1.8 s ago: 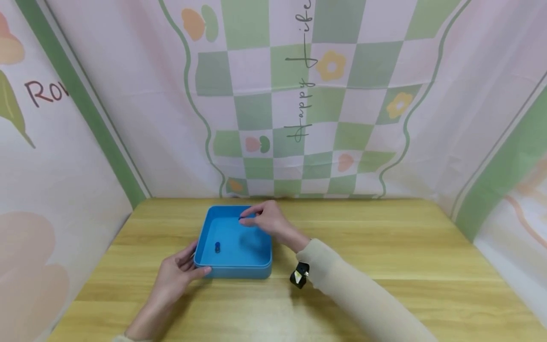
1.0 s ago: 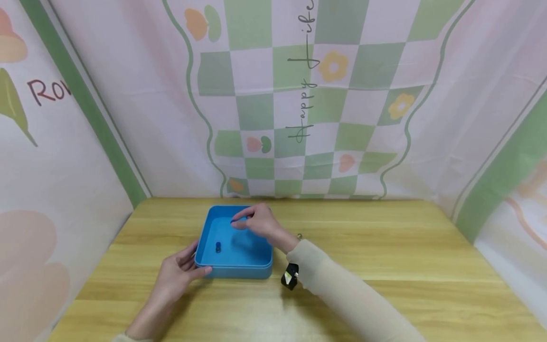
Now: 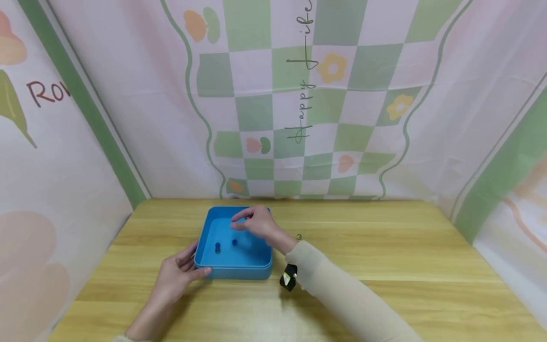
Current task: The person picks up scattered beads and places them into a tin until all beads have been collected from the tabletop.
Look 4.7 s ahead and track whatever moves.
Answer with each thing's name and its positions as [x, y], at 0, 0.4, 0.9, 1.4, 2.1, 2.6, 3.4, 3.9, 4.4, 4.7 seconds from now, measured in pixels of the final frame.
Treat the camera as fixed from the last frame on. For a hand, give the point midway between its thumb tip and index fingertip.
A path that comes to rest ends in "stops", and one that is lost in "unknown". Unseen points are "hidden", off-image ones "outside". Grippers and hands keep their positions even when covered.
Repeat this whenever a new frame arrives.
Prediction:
green glass bead: hidden hidden [302, 245] [302, 245] [302, 245] [302, 245] [301, 244] [297, 241] [287, 233] [281, 229]
right hand: [243, 223] [252, 220] [280, 219] [304, 225] [316, 240] [314, 245] [313, 245] [308, 240] [299, 232] [293, 228]

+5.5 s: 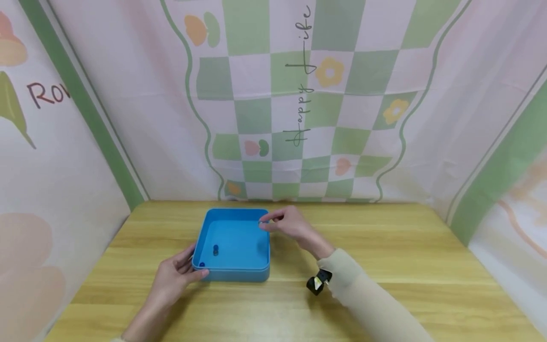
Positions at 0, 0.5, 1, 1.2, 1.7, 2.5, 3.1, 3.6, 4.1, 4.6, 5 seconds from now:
green glass bead: [261, 223] [248, 222] [236, 226] [234, 226] [232, 226] [229, 247] stops
right hand: [271, 224] [258, 224] [248, 227] [246, 226] [244, 226] [258, 218] [291, 221] [304, 230] [307, 236] stops

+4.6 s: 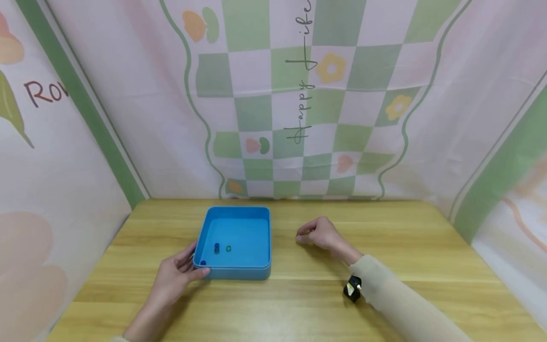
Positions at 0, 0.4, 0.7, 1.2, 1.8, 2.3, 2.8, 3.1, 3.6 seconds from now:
green glass bead: [297, 237] [297, 236] [298, 236] [298, 236] [288, 230] [279, 224] [264, 221] [257, 220] hidden
right hand: [309, 236] [308, 237] [309, 237] [309, 236] [300, 229] [290, 224] [276, 221] [268, 220] unknown

